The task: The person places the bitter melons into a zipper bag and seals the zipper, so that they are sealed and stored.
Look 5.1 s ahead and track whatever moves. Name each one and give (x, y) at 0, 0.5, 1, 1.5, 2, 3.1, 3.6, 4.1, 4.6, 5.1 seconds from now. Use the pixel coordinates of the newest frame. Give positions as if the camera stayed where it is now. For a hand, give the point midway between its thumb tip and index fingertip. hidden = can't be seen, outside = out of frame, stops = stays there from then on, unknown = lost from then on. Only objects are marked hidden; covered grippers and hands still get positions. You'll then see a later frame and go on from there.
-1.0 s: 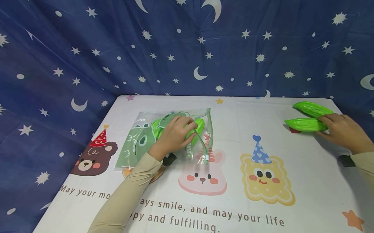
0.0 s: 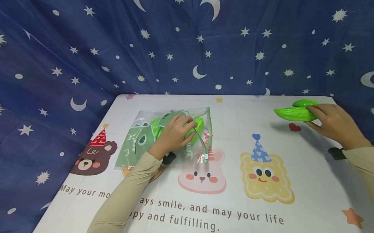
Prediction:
green bitter melon: (296, 114) (281, 112) (264, 114) (249, 118) (235, 121) (218, 127) (210, 130) (204, 136) (203, 135) (200, 132)
right hand: (307, 115) (291, 112) (274, 112) (257, 115) (244, 119) (225, 125) (217, 128) (210, 130) (210, 127) (208, 121)

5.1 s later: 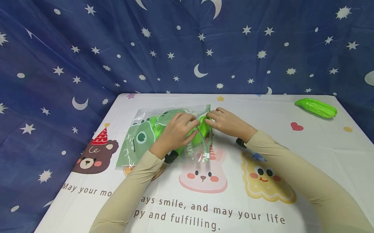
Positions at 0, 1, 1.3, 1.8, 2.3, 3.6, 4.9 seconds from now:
right hand: (209, 120) (214, 124) (219, 122) (235, 119) (258, 111) (308, 95) (320, 107)

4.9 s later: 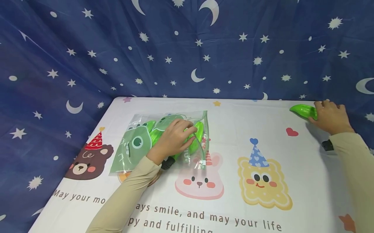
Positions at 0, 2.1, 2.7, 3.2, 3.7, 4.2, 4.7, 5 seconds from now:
green bitter melon: (309, 113) (308, 114) (306, 112) (298, 113) (292, 115) (283, 115) (270, 115) (263, 116)
right hand: (314, 113) (319, 118) (316, 116) (307, 117) (301, 119) (288, 117) (277, 116) (271, 117)

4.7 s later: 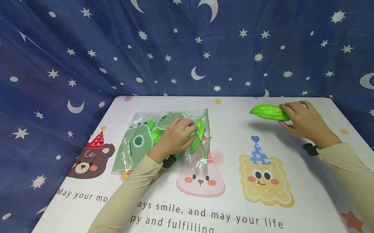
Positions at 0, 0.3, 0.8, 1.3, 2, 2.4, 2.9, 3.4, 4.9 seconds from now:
green bitter melon: (271, 113) (263, 113) (249, 117) (235, 123) (224, 130) (219, 131) (213, 132) (207, 133) (201, 140)
right hand: (278, 113) (272, 115) (258, 119) (243, 124) (230, 130) (226, 130) (220, 131) (213, 130) (210, 131)

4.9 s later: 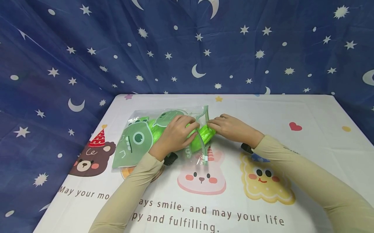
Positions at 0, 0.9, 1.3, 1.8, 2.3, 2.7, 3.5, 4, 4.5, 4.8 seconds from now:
left hand: (197, 129) (197, 130) (197, 129) (198, 130) (200, 133) (202, 138) (209, 171) (208, 170) (205, 158) (203, 157)
right hand: (210, 129) (205, 125) (208, 129) (207, 130) (211, 121) (207, 120) (211, 118) (213, 118) (213, 140) (210, 154)

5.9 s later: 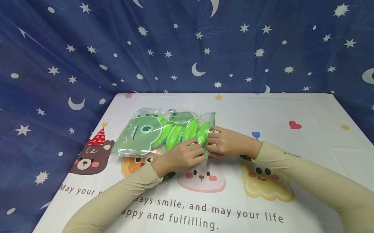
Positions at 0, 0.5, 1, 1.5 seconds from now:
right hand: (207, 151) (206, 150) (208, 135) (210, 119)

